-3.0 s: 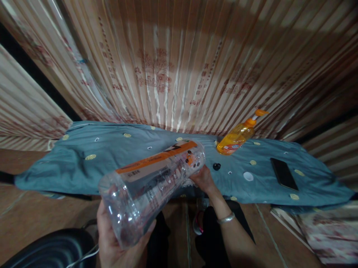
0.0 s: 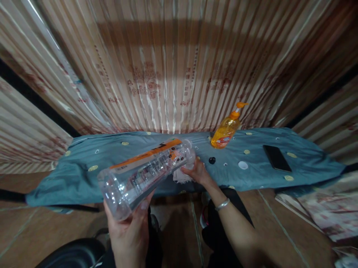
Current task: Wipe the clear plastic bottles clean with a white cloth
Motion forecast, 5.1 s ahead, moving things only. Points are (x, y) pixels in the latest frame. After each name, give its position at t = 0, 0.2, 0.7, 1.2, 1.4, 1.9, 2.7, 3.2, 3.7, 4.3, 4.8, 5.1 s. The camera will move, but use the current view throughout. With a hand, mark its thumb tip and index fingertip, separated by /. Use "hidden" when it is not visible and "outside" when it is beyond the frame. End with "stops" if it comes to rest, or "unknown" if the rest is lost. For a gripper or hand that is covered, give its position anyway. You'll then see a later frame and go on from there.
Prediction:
left hand: (149, 192)/(119, 174) (150, 191)/(119, 173) (150, 193)/(124, 173) (145, 191)/(125, 173) (144, 192)/(125, 173) (144, 192)/(122, 174) (144, 199)/(119, 179) (144, 198)/(119, 181) (145, 193)/(122, 184) (147, 193)/(125, 188) stops

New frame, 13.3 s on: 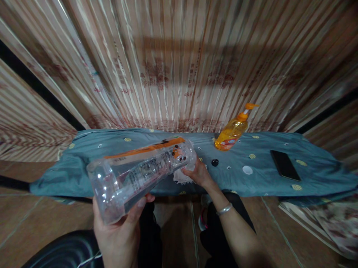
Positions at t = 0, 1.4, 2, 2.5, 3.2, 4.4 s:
clear plastic bottle with orange label: (140, 175) (139, 173) (139, 170) (139, 167) (140, 166) (145, 165)
left hand: (145, 192)/(120, 177) (143, 190)/(119, 174) (145, 187)/(125, 177) (143, 183)/(116, 167) (143, 182)/(130, 183) (142, 185)/(114, 168)

